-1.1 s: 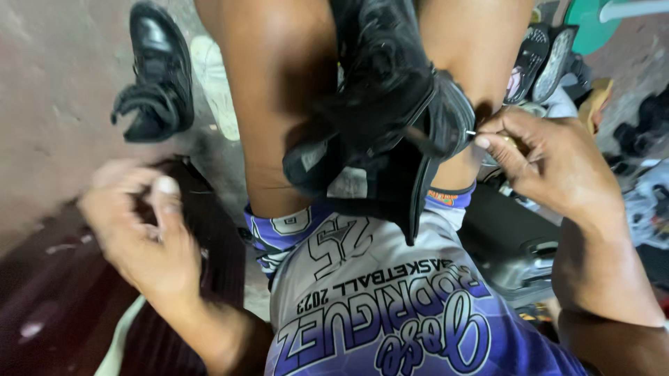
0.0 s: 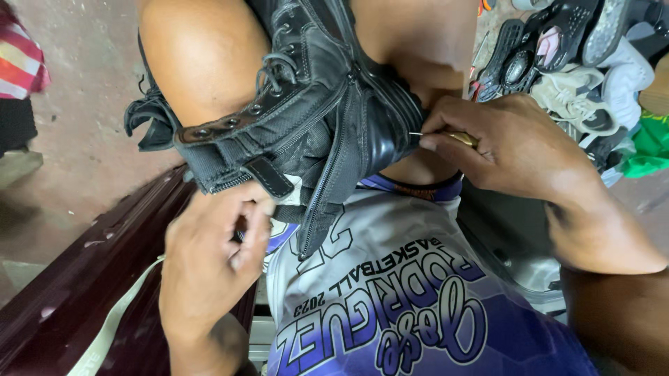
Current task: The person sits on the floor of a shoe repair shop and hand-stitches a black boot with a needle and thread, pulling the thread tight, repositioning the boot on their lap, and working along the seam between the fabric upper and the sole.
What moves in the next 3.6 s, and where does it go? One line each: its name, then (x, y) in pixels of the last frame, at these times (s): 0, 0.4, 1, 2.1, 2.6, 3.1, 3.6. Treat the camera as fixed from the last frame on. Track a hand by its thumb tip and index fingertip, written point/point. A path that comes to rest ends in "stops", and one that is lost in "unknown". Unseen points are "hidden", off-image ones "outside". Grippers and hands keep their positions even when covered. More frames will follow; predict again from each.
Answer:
black side-zip boot: (308, 110) (314, 114) (288, 108) (291, 115) (276, 116) (279, 115) (291, 84)
brass-handled stitching awl: (455, 137) (454, 132) (413, 133) (389, 138) (507, 99) (490, 139) (421, 155)
black thread: hidden hidden hidden hidden (416, 123) (427, 127) (374, 156)
left hand: (266, 210)/(263, 194) (301, 184)/(296, 176) (289, 158)/(282, 141) (308, 123)/(311, 119) (297, 122)/(310, 109) (414, 192)/(406, 155) (361, 155)/(370, 91)
right hand: (433, 146)/(441, 131) (432, 141)/(431, 131) (403, 139)/(405, 133) (389, 147)/(396, 127) (472, 121)/(531, 101) (455, 151)/(507, 139) (407, 176)/(413, 127)

